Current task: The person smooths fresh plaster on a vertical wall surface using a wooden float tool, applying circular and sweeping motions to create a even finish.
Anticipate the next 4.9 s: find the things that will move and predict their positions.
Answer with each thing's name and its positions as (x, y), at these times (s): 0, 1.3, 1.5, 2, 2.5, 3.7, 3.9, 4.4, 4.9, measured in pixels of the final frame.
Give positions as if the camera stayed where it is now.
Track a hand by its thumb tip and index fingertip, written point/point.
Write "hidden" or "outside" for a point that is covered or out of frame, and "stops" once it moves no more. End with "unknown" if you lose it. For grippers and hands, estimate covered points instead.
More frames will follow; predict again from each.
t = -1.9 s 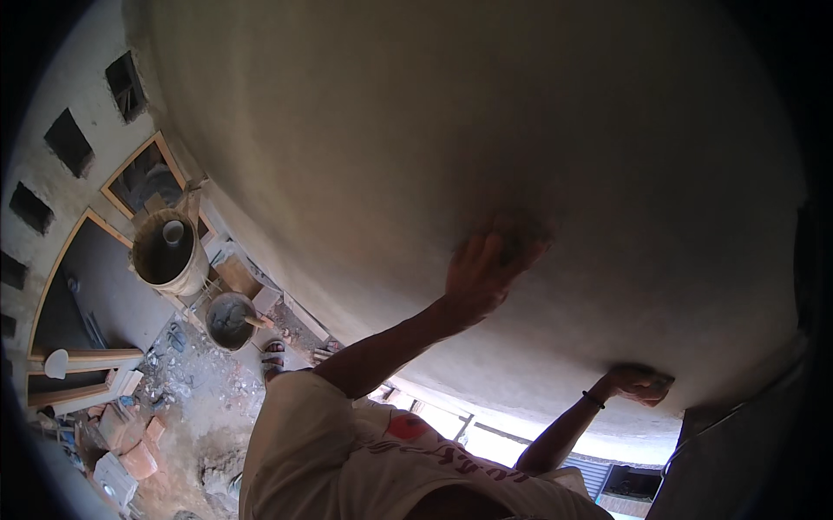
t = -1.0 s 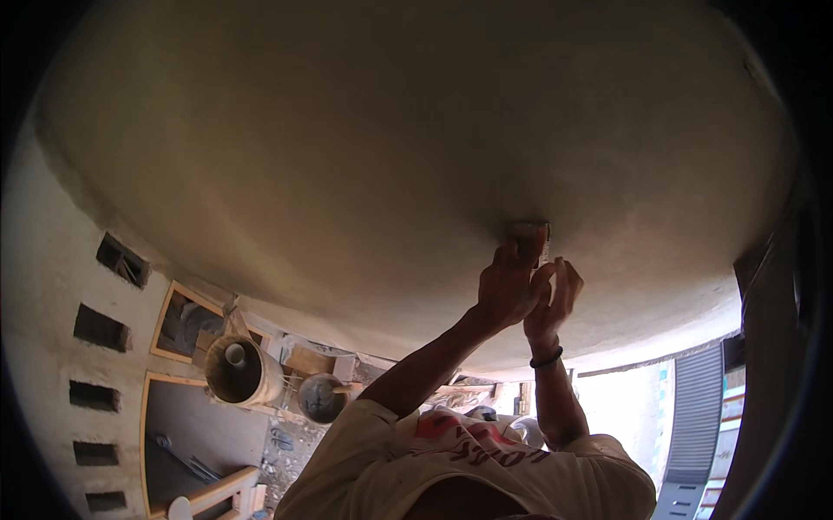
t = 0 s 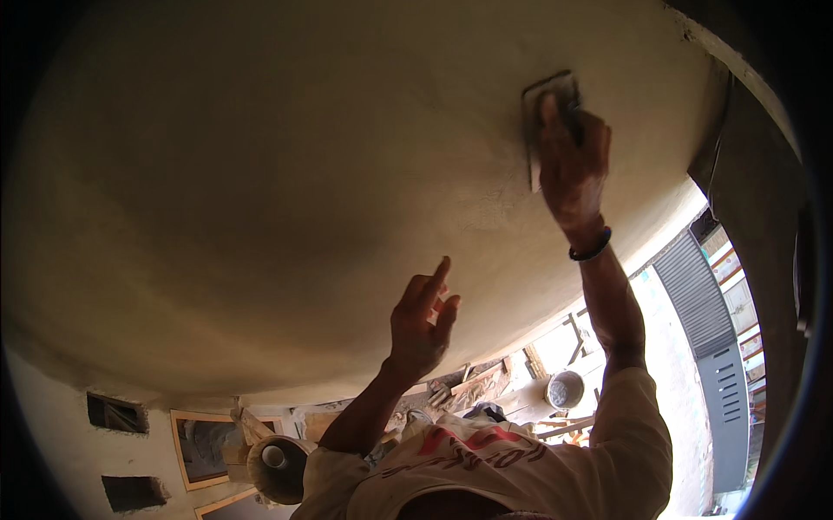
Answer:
rectangular wooden plastering float: (553, 127) outside (459, 122) (589, 188) (606, 157) (488, 243) (561, 213) (499, 210) (540, 224)
left hand: (455, 300)/(446, 259) (503, 323)/(498, 288) (498, 334)/(494, 305) (509, 356)/(507, 331) (498, 366)/(495, 345) (475, 383)/(479, 360) (457, 381)/(458, 359) (466, 383)/(466, 361) (472, 382)/(474, 360)
right hand: (551, 127)/(549, 95) outside (480, 137)/(426, 119) (581, 192)/(572, 176) (603, 152)/(612, 127) (480, 258)/(482, 235) (536, 223)/(552, 200) (494, 229)/(494, 198) (539, 233)/(535, 211)

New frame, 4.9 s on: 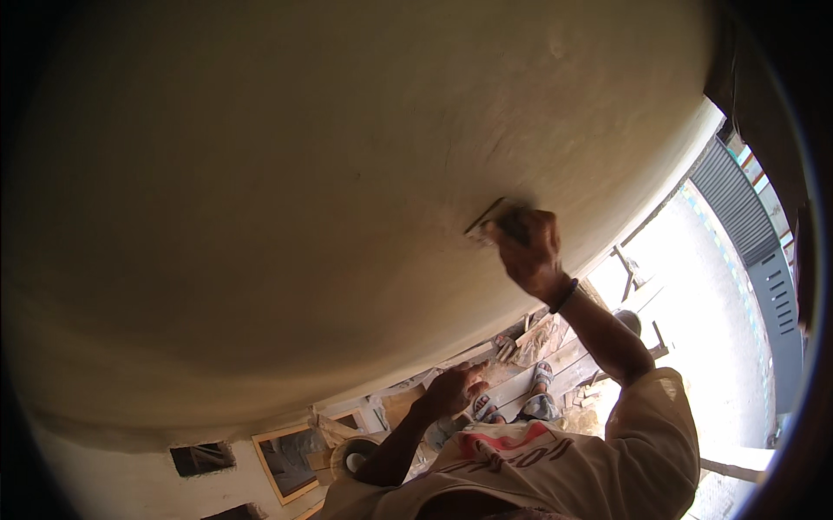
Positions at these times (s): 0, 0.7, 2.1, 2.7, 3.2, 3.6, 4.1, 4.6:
rectangular wooden plastering float: (501, 226) (398, 79) (552, 60) (605, 1) outside (390, 6) (459, 62) (492, 97)
left hand: (485, 386)/(485, 361) (507, 389)/(505, 364) (487, 383)/(487, 353) (483, 387)/(481, 359) (479, 394)/(469, 371) (492, 385)/(484, 362) (533, 377)/(527, 359) (519, 380)/(509, 362)
right hand: (505, 233)/(487, 216) (450, 103)/(368, 104) (570, 62)/(543, 21) outside outside (439, 48)/(332, 67) (173, 132)/(123, 177) (518, 120)/(478, 111)

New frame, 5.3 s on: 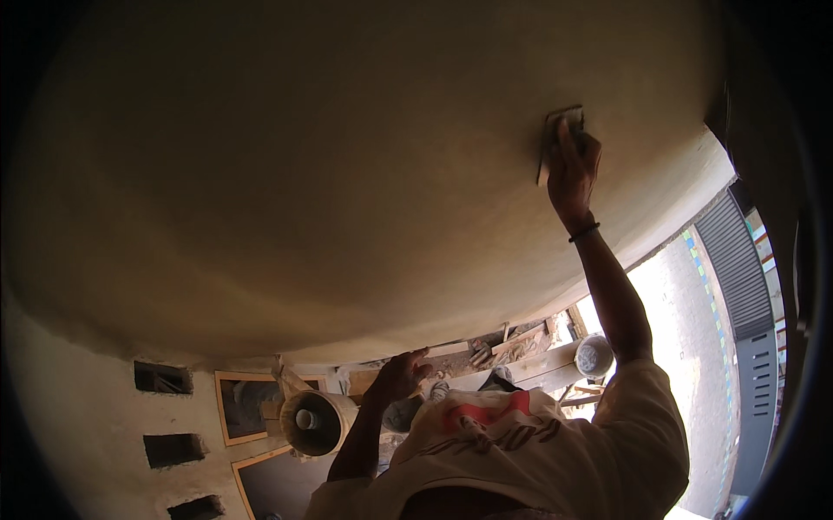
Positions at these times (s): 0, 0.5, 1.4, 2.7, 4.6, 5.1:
rectangular wooden plastering float: (561, 143) (553, 109) (438, 186) (498, 194) (453, 311) (368, 282)
left hand: (435, 368)/(430, 346) (428, 365)/(425, 344) (419, 354)/(421, 333) (409, 354)/(411, 332) (437, 336)/(426, 295) (370, 285)/(346, 270)
right hand: (548, 151)/(544, 126) (536, 128)/(542, 98) (445, 194)/(445, 167) (498, 193)/(500, 168) (434, 321)/(417, 302) (484, 269)/(477, 263)

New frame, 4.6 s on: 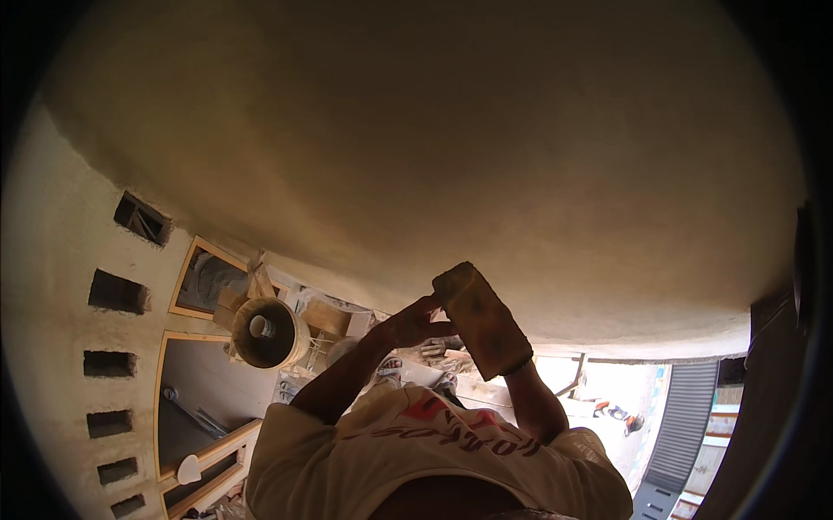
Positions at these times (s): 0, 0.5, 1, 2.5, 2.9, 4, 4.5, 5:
rectangular wooden plastering float: (482, 320) (438, 255) (461, 190) (583, 194) (589, 215) (397, 177) (324, 96) (240, 67)
left hand: (455, 334)/(466, 292) (440, 260)/(421, 230) (470, 194)/(466, 159) (578, 213)/(604, 184) (578, 233)/(597, 206) (379, 161)/(364, 145) (331, 99)/(309, 74) (253, 51)/(239, 27)
right hand: (459, 319)/(454, 293) (525, 299)/(521, 289) (679, 278)/(701, 272) (674, 278)/(695, 268) stops

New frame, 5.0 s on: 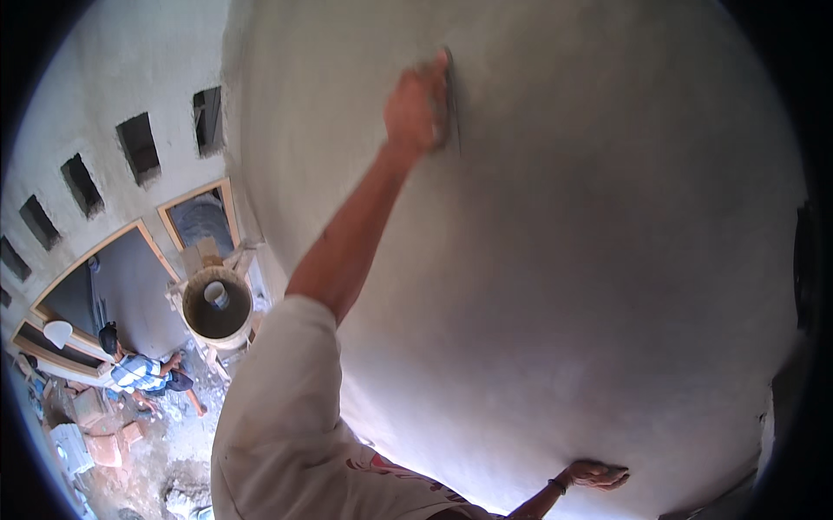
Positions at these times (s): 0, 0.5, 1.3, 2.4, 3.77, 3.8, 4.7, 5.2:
rectangular wooden plastering float: (437, 100) (548, 86) outside (450, 166) (419, 218) (420, 218) (386, 203) (384, 238)
left hand: (457, 100)/(464, 74) (552, 82)/(569, 57) outside (463, 155)/(465, 126) (424, 227)/(422, 183) (422, 226)/(420, 182) (387, 192)/(383, 169) (380, 233)/(373, 211)

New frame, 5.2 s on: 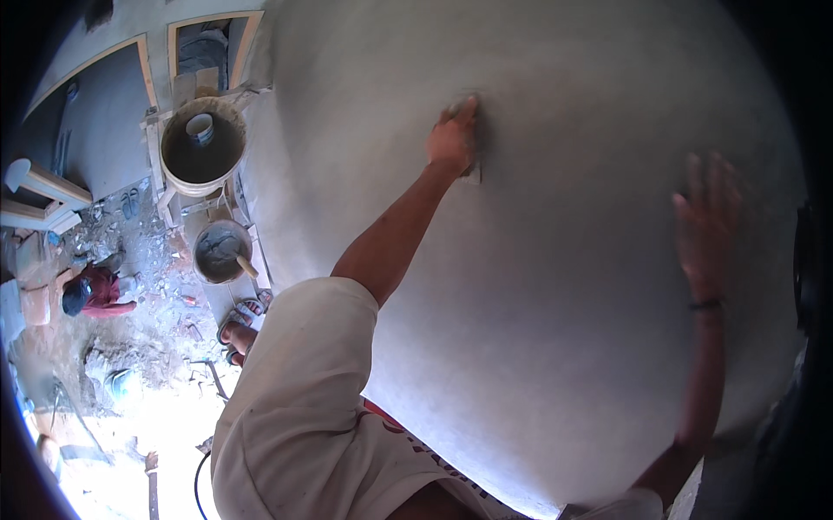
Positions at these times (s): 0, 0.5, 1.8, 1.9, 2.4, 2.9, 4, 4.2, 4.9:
rectangular wooden plastering float: (466, 136) (359, 286) (342, 290) (392, 266) (514, 126) (517, 148) (564, 170) (560, 95) (572, 120)
left hand: (465, 130)/(469, 105) (358, 271)/(360, 254) (351, 268)/(355, 249) (397, 250)/(404, 229) (519, 129)/(527, 98) (516, 155)/(539, 122) (574, 164)/(594, 145) (577, 103)/(586, 79) (590, 131)/(596, 101)
right hand: (681, 193)/(693, 154) (463, 104)/(467, 73) (529, 152)/(532, 114) (564, 154)/(571, 113) (635, 344)/(661, 314) (607, 363)/(624, 344) stops

